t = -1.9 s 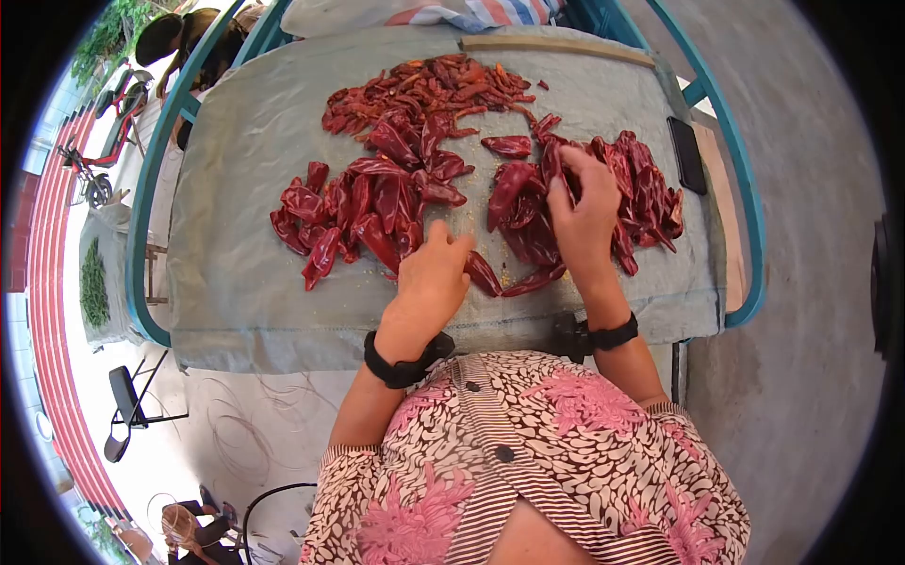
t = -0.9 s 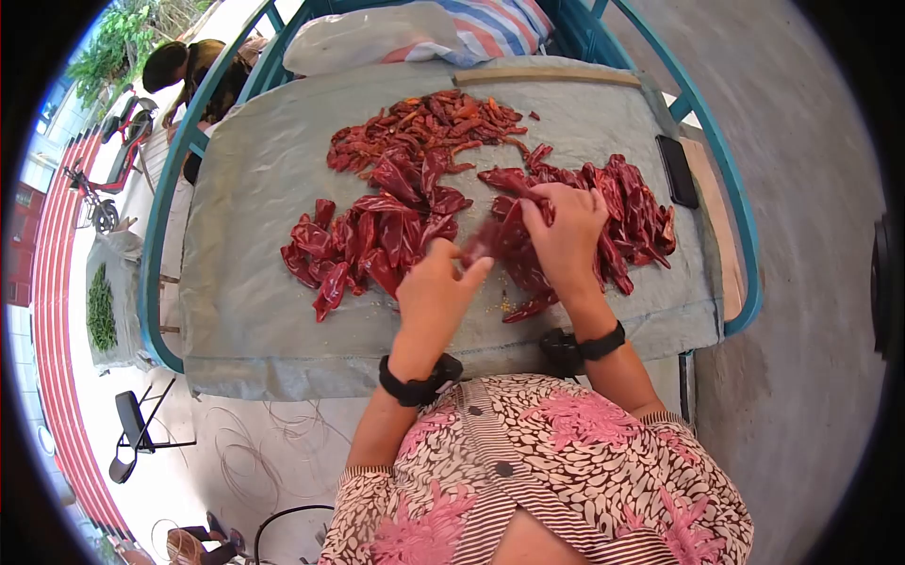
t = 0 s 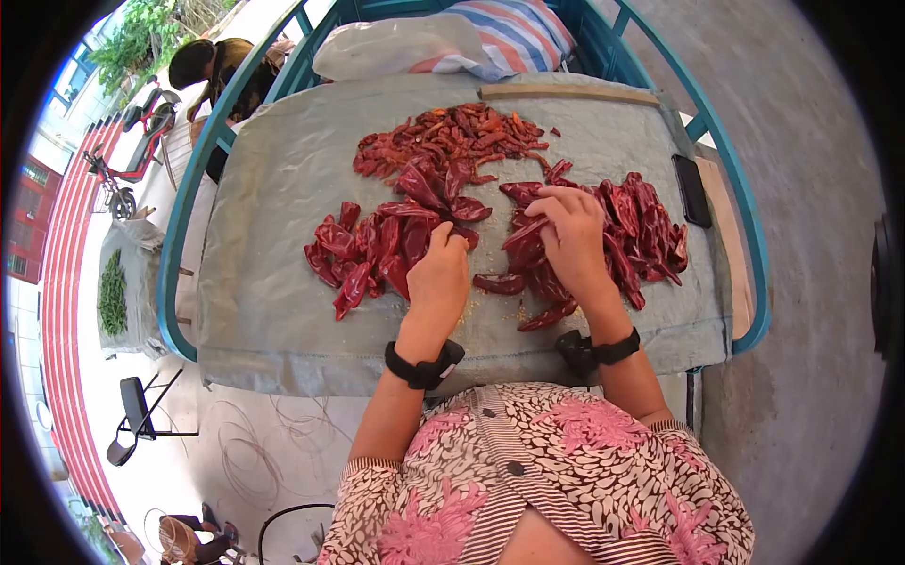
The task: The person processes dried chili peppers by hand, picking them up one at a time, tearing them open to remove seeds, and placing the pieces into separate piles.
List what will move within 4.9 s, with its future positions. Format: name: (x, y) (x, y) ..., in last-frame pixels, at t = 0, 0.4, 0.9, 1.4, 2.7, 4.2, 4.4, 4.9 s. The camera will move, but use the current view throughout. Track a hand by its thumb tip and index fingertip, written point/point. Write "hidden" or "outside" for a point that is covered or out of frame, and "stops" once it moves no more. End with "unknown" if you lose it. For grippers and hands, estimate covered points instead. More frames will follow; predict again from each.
long narrow dark red chili: hidden (471, 225) (456, 280) (449, 303) stops
plump dark red chili: hidden hidden hidden hidden (447, 189) (434, 185) (497, 193) hidden
left hand: (460, 253)/(461, 243) (469, 256)/(472, 239) (452, 280)/(446, 260) (410, 280)/(372, 234) (336, 223)/(345, 229) (347, 223)/(342, 233) stops
right hand: (547, 227)/(535, 210) (527, 215)/(518, 196) (500, 215)/(491, 192) (484, 210)/(472, 182) (459, 206)/(449, 169) (454, 197)/(451, 179) (503, 200)/(497, 179) (437, 231)/(415, 188)

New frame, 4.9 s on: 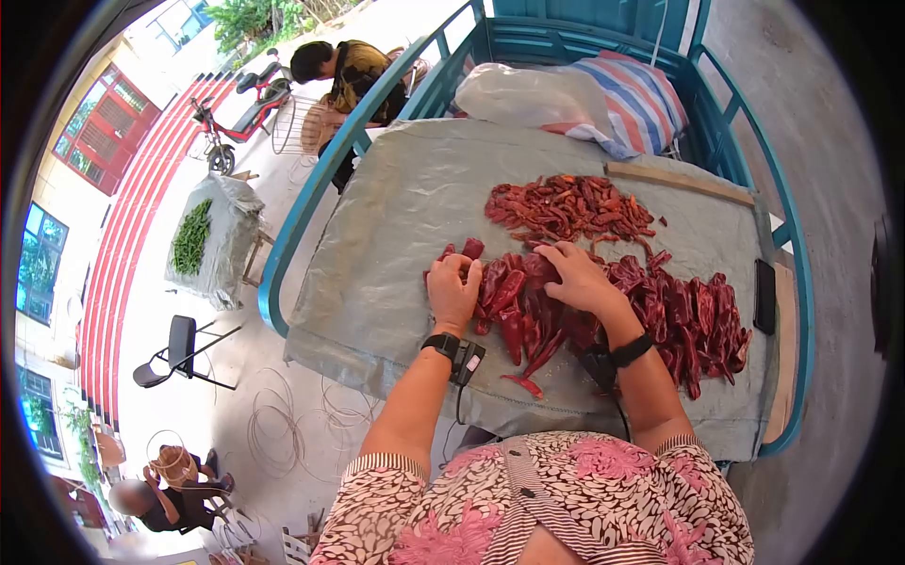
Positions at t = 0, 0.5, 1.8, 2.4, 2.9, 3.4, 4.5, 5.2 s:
thin bright red chili: (525, 383) (525, 383) (525, 383) (525, 383) (525, 383) (525, 383) (562, 355) hidden
large glossy red chili: (511, 332) (511, 332) (511, 332) (511, 332) (511, 332) (511, 332) (511, 332) (546, 304)
wide dark red chili: (539, 266) (531, 260) (640, 293) hidden hidden hidden hidden hidden
right hand: (550, 288)/(540, 247) (548, 272)/(542, 245) (638, 299)/(658, 275) (569, 288)/(567, 270) (558, 302)/(559, 283) (614, 296)/(611, 283) (579, 352)/(572, 344) (552, 319)/(561, 287)

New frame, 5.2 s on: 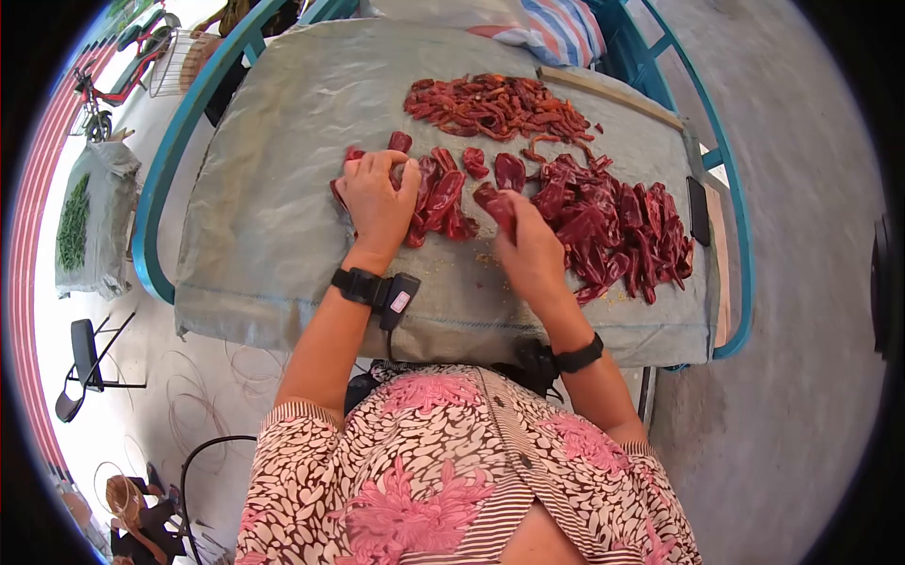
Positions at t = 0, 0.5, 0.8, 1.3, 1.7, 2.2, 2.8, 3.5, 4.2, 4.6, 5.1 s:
large glossy red chili: (496, 208) (575, 223) (622, 226) (619, 223) hidden hidden hidden hidden hidden hidden hidden
wrinkled red chili: hidden hidden hidden hidden hidden (457, 189) (466, 158) (508, 209) hidden hidden hidden
flat tapered red chili: hidden hidden hidden hidden hidden hidden hidden hidden (480, 220) (473, 239) hidden
left hand: (410, 163)/(404, 160) (402, 102)/(433, 110) (508, 192)/(505, 173) (455, 208)/(462, 198) (513, 221)/(515, 216) (448, 204)/(454, 166) (436, 166)/(445, 149) (501, 235)/(499, 205) (470, 227)/(482, 209) (442, 213)/(460, 197) (466, 224)/(473, 214)
right hand: (499, 229)/(510, 188) (566, 232)/(580, 206) (598, 223)/(614, 207) (593, 221)/(615, 200) (532, 238)/(543, 196) (495, 246)/(499, 216) (513, 225)/(515, 209) (515, 225)/(529, 172) (523, 239)/(532, 200) (550, 221)/(566, 194) (496, 249)/(502, 218)

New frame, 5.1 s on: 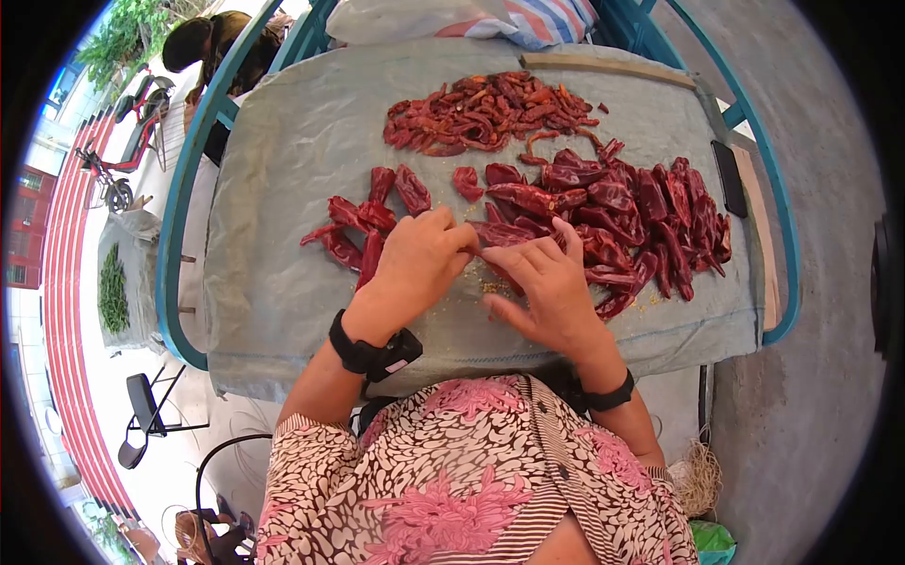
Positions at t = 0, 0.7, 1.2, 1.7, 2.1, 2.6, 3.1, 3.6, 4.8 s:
broad pointed red chili: hidden (413, 271) (413, 271) (427, 267) (438, 264) (450, 271) (472, 284) (489, 281) (482, 256)
left hand: (464, 258)/(469, 246) (416, 210)/(425, 193) (398, 255)/(425, 230) (420, 270)/(438, 247) (416, 275)/(418, 235) (428, 283)/(432, 255) (450, 293)/(444, 273) (473, 289)/(474, 270) (427, 208)/(423, 189)
right hand: (496, 283)/(494, 251) (531, 245)/(532, 205) (533, 234)/(551, 185) (480, 283)/(474, 231) (535, 235)/(534, 196) (503, 260)/(498, 224) (499, 276)/(496, 261) (487, 291)/(488, 261) (504, 275)/(502, 233)

